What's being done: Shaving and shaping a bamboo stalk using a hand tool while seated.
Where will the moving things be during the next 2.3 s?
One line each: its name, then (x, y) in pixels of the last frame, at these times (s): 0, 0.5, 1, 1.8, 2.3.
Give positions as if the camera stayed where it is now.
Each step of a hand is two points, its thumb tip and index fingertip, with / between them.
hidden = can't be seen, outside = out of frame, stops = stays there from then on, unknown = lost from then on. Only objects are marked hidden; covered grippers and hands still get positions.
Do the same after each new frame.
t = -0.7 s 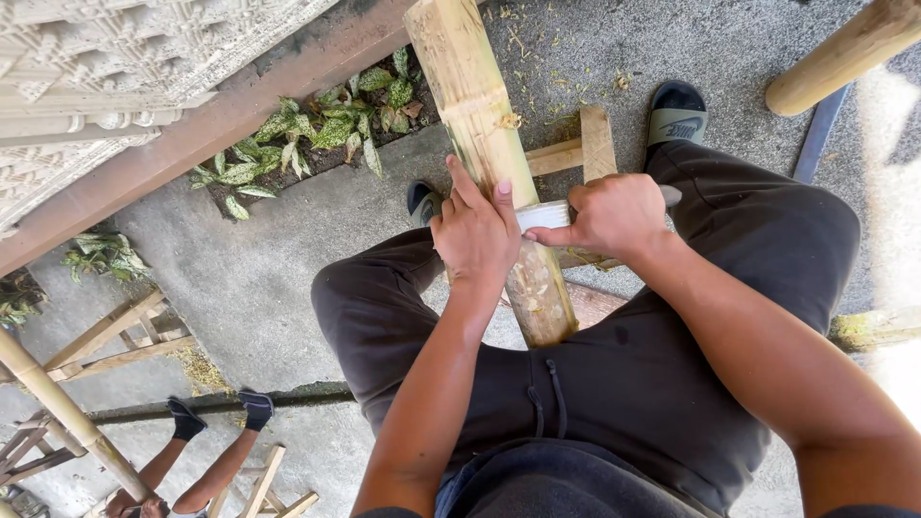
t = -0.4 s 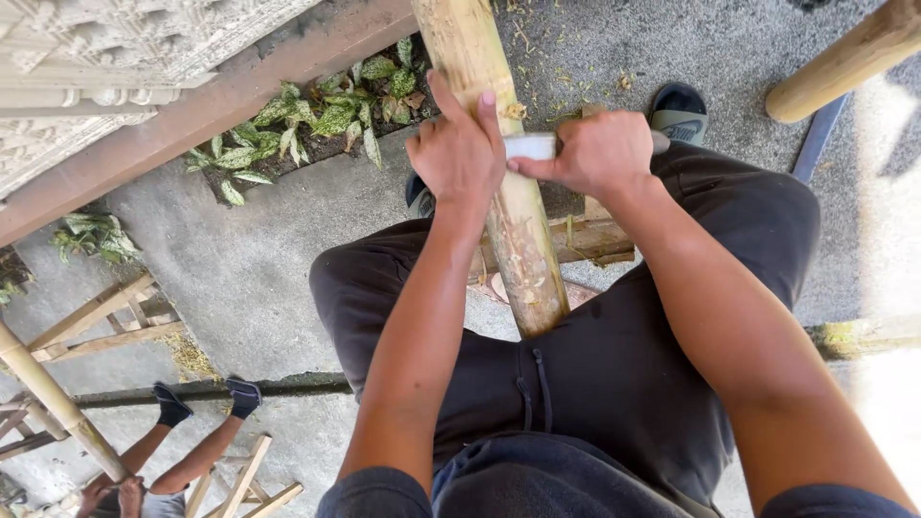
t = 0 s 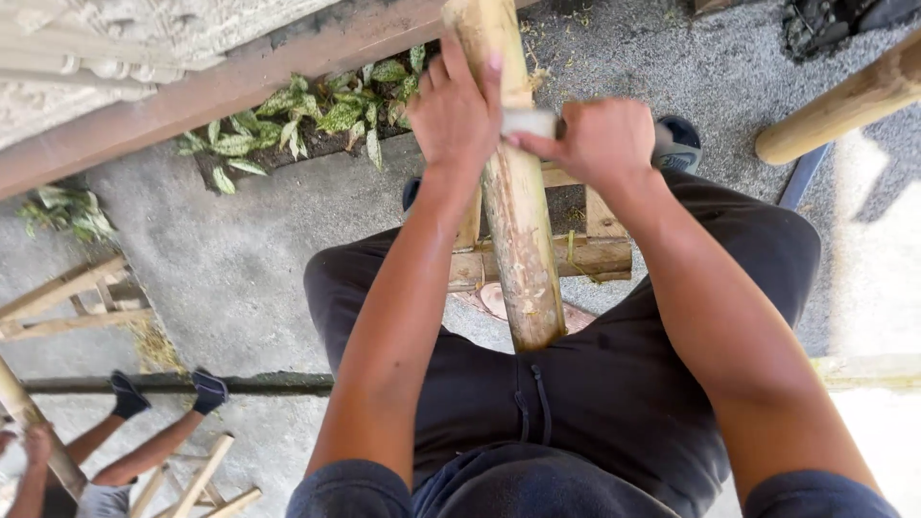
steel-bladed knife: (558, 127) (559, 229) (555, 198) (556, 198) (558, 188)
left hand: (483, 53)/(438, 33) (494, 202)/(473, 177) (492, 165)/(466, 145) (498, 165)/(460, 144) (501, 147)/(471, 134)
right hand: (512, 147)/(577, 139) (520, 254)/(580, 235) (524, 221)/(583, 203) (523, 219)/(585, 205) (522, 207)/(583, 190)

